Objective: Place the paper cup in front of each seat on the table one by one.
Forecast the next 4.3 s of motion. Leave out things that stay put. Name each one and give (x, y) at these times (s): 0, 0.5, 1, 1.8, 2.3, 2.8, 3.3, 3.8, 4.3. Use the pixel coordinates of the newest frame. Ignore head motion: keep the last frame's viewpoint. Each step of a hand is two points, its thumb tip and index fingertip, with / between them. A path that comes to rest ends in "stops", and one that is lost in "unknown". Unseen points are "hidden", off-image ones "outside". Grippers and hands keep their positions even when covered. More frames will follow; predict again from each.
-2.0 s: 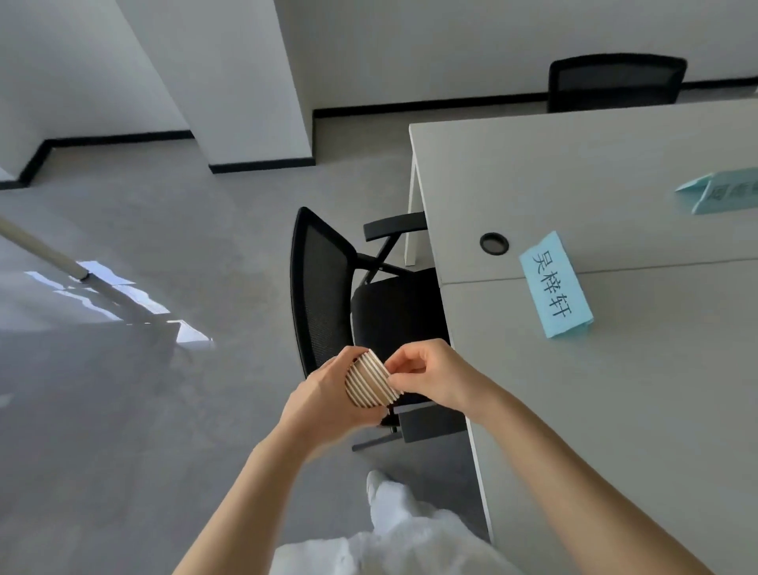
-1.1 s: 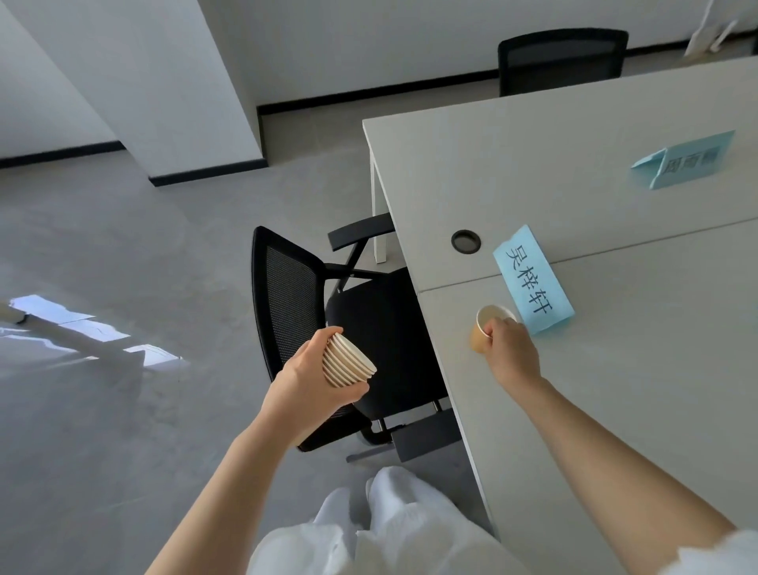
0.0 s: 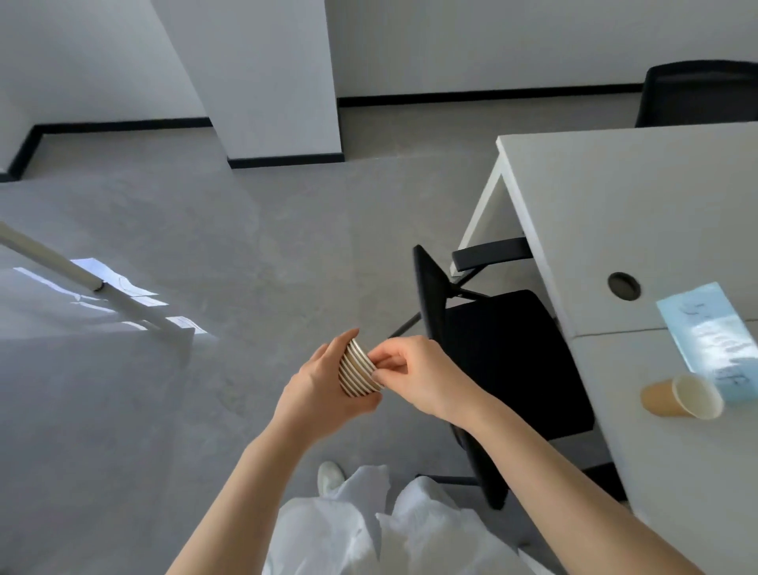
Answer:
stack of brown paper cups: (354, 372) (288, 273) (329, 116) (393, 15) outside outside outside (732, 19) (748, 26)
brown paper cup: hidden (312, 274) (346, 132) (408, 44) (519, 26) (587, 19) (660, 61) (735, 158) (730, 170)
left hand: (377, 397)/(358, 328) (300, 292)/(302, 261) (337, 129)/(341, 109) (395, 19)/(405, 15) outside outside outside/(667, 1) (727, 22)/(748, 22) (746, 27)/outside
right hand: (375, 372)/(362, 359) (300, 275)/(303, 267) (337, 116)/(336, 103) (400, 7)/(402, 11) outside outside (684, 13)/(682, 11) (750, 109)/(742, 122) outside

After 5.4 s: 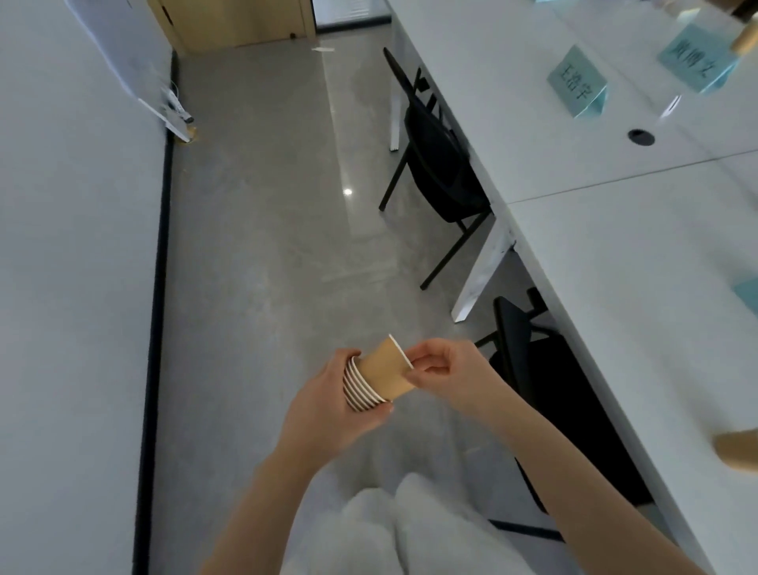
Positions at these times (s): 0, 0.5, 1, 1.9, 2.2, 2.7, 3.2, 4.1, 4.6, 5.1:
stack of brown paper cups: (358, 387) (369, 252) (387, 161) (419, 77) (427, 72) (425, 65) (376, 41) outside outside outside
brown paper cup: (386, 368) (405, 214) (433, 112) (495, 80) (492, 77) (481, 61) (481, 61) hidden hidden hidden
left hand: (391, 409)/(362, 356) (398, 236)/(379, 212) (407, 127)/(393, 117) (439, 35)/(430, 27) (447, 28)/(438, 22) (446, 18)/(436, 17) (386, 1)/outside outside outside outside
right hand: (409, 376)/(401, 365) (428, 218)/(424, 208) (452, 116)/(450, 109) (494, 86)/(497, 86) (494, 83)/(496, 80) (480, 52)/(477, 50) outside outside outside outside

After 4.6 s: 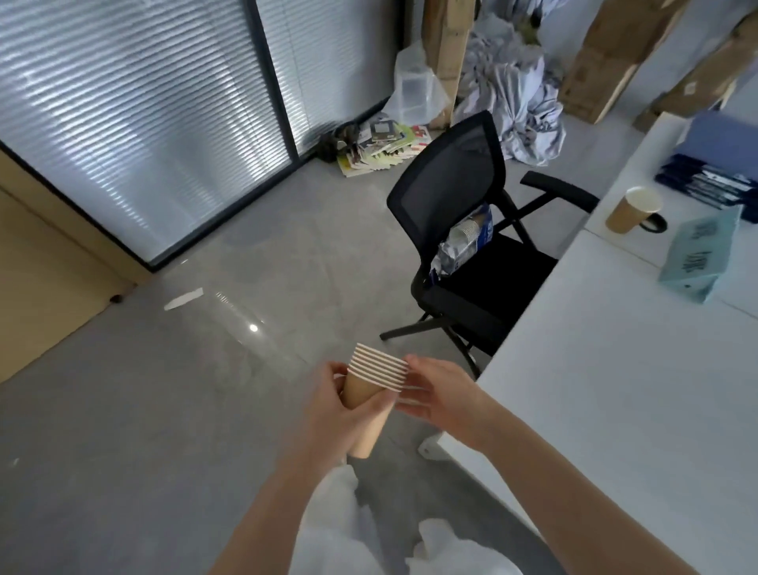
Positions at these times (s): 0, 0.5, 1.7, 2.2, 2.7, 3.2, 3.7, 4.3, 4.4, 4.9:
stack of brown paper cups: (371, 397) (420, 309) (477, 280) (476, 267) stops
brown paper cup: (632, 210) (632, 210) (632, 210) (632, 210) (632, 210) (637, 210) (650, 238) (698, 302) (699, 301) (689, 301)
left hand: (393, 398)/(358, 373) (419, 268)/(422, 270) (489, 259)/(486, 262) (473, 261)/(476, 262) (548, 253)/(560, 243) (585, 288)/(603, 269) (585, 287)/(602, 269) (587, 287)/(601, 269) (587, 287)/(602, 270) (595, 282)/(612, 262)
right hand: (408, 360)/(392, 370) (454, 264)/(439, 275) (511, 258)/(500, 259) (507, 257)/(502, 256) (597, 250)/(603, 250) (616, 211)/(657, 208) (627, 232)/(660, 237) (677, 284)/(709, 305) (676, 285)/(711, 302) (646, 343)/(670, 352)

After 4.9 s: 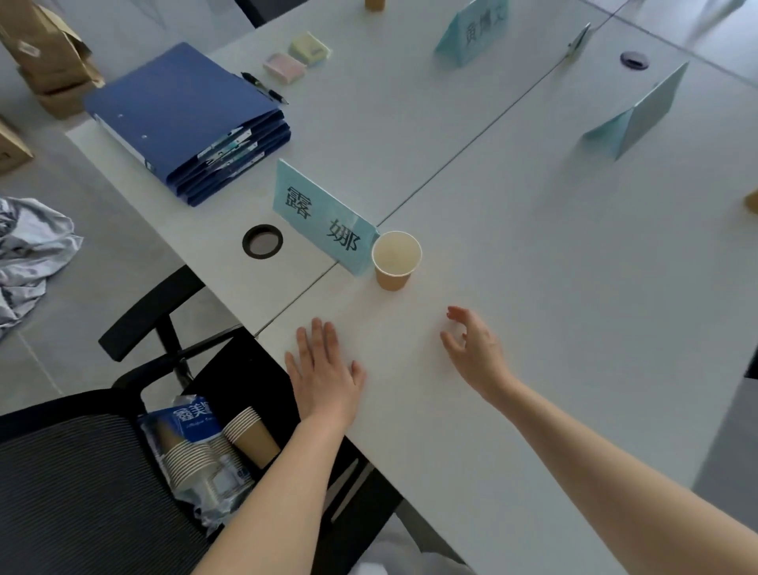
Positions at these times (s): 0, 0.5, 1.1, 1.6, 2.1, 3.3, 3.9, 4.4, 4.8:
brown paper cup: (752, 200) (752, 200) (752, 200) (752, 200) (752, 200) outside (693, 74) stops
left hand: (351, 357)/(321, 322) (570, 509)/(567, 478) outside outside outside (740, 175)/(699, 164) (713, 169)/(676, 164) (714, 167)/(675, 162) (747, 172)/(711, 164)
right hand: (445, 335)/(452, 310) (698, 491)/(686, 462) outside outside outside outside (712, 75)/(702, 54) (749, 109)/(734, 94) outside

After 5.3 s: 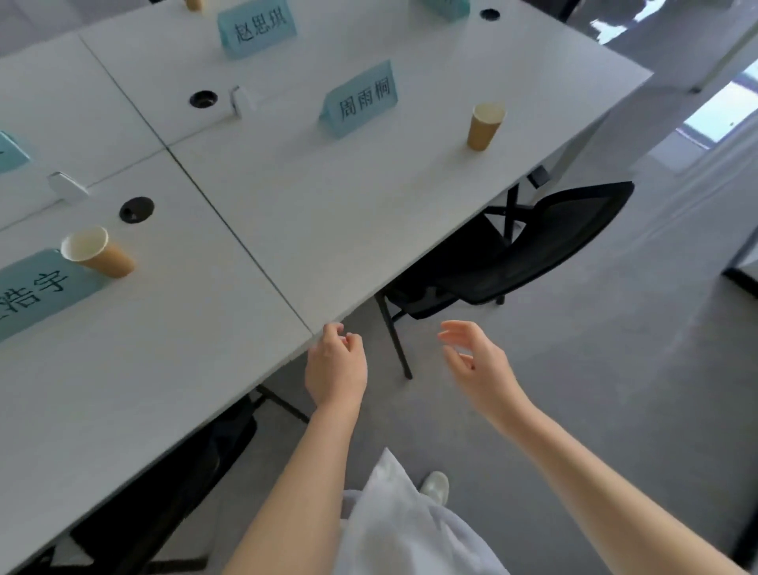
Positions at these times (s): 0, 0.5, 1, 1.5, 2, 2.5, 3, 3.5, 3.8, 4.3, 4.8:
brown paper cup: (484, 126) (484, 126) (484, 126) (484, 126) (485, 125) (441, 77) (411, 67) stops
left hand: (344, 333)/(340, 325) (458, 260)/(451, 257) (464, 173)/(454, 172) (469, 162)/(447, 156) (472, 157)/(442, 159) (448, 137)/(415, 143) (446, 143)/(414, 146) (447, 137)/(413, 144) (466, 136)/(443, 132) (632, 90)/(618, 92) (680, 56)/(668, 59)
right hand: (450, 349)/(441, 328) (554, 250)/(545, 232) (531, 140)/(533, 126) (502, 127)/(501, 94) (498, 129)/(487, 108) (445, 75)/(444, 62) (415, 68)/(414, 55) (459, 97)/(455, 85) (520, 102)/(511, 100) (685, 90)/(673, 87) (747, 34)/(735, 31)

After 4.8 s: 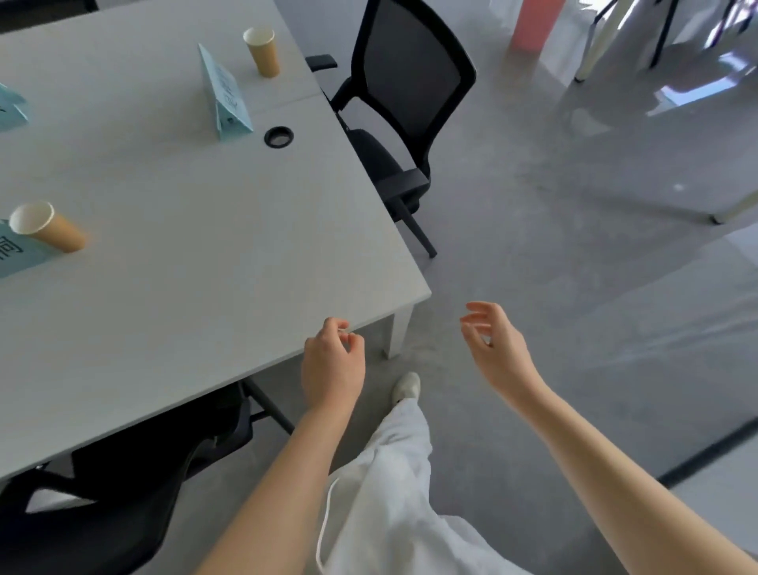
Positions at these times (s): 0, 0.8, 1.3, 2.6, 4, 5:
left hand: (346, 332)/(345, 324) (424, 146)/(418, 145) (471, 84)/(460, 89) (289, 85)/(266, 95) (287, 82)/(264, 102) outside
right hand: (468, 325)/(466, 307) (503, 113)/(494, 110) (517, 1)/(505, 1) (285, 36)/(261, 25) (278, 41)/(259, 37) outside

